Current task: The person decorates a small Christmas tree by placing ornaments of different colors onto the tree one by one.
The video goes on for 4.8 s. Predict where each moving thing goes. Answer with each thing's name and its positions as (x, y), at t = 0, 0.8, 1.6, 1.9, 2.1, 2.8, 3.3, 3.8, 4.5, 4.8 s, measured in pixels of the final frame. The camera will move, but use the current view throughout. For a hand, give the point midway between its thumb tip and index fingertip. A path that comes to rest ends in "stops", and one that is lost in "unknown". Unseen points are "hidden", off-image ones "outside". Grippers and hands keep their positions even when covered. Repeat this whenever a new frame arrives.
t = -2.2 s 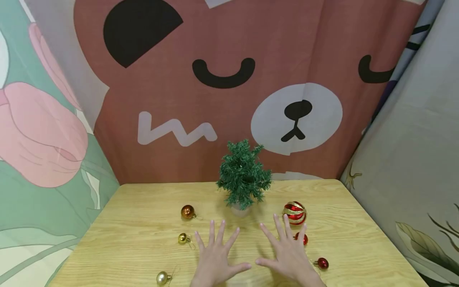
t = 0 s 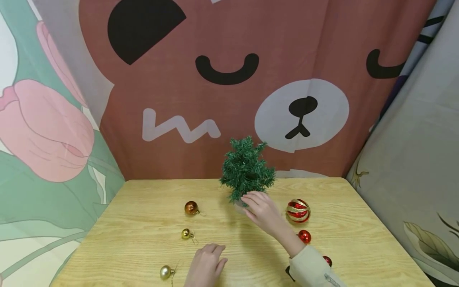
small matte pale gold ball ornament: (166, 272) (166, 272) (166, 272) (166, 272) (166, 272) (166, 272) (166, 272) (168, 270) (181, 243) (186, 236)
left hand: (228, 256) (218, 256) (196, 253) (185, 254) (180, 254) (166, 264) (169, 272) (170, 271) (184, 242) (190, 236)
right hand: (243, 204) (238, 197) stops

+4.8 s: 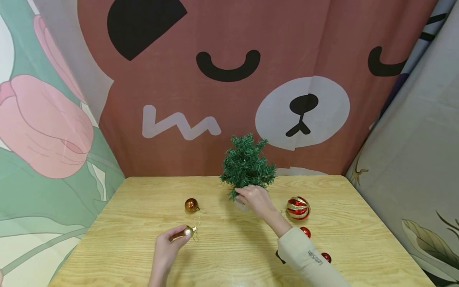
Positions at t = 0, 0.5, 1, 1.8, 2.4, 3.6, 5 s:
small matte pale gold ball ornament: (187, 233) (203, 221) (212, 214) (221, 207) (228, 203) (223, 197) (231, 212)
left hand: (191, 233) (204, 221) (213, 213) (222, 205) (229, 202) (224, 197) (233, 213)

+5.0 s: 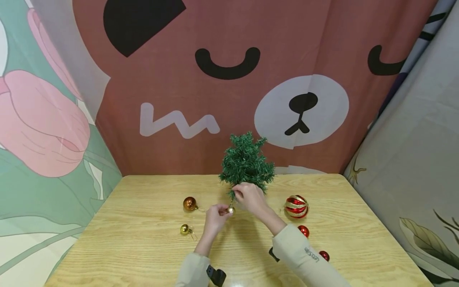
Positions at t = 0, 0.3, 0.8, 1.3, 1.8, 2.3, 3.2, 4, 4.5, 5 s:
left hand: (232, 212) (232, 211) (232, 210) (227, 213) (221, 215) (214, 214) (196, 211) (189, 213) (184, 217) (182, 221)
right hand: (235, 191) (234, 192) (235, 192) (237, 186) (235, 179) stops

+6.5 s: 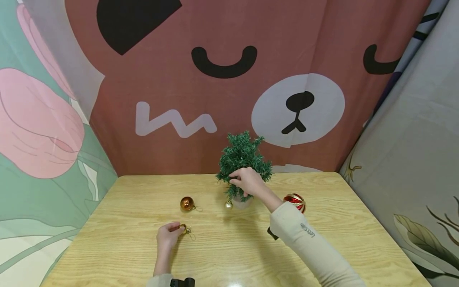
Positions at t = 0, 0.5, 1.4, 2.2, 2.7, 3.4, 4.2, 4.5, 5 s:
small shiny gold ball ornament: (182, 229) (185, 226) (188, 216) (198, 206) (206, 195) (213, 186) (218, 182) stops
left hand: (183, 227) (184, 224) (189, 215) (198, 205) (206, 195) (213, 186) (218, 181) stops

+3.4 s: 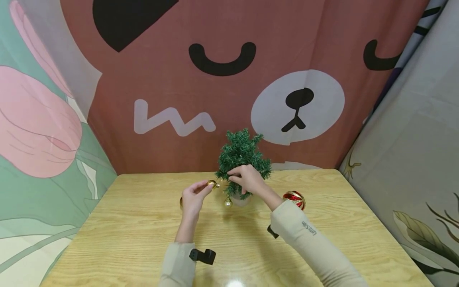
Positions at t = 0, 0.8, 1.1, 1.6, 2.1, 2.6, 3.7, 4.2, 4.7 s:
left hand: (213, 184) (217, 180) (216, 179) (216, 179) (215, 177) (216, 175) (217, 176) (218, 177) (213, 177)

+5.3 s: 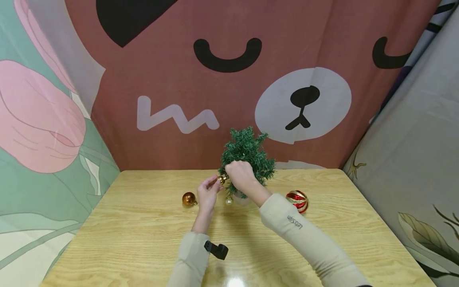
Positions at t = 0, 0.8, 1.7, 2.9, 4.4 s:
left hand: (221, 179) (224, 183) (225, 184) (217, 189) (215, 194)
right hand: (235, 174) (234, 174) (233, 176) (234, 161) (234, 148)

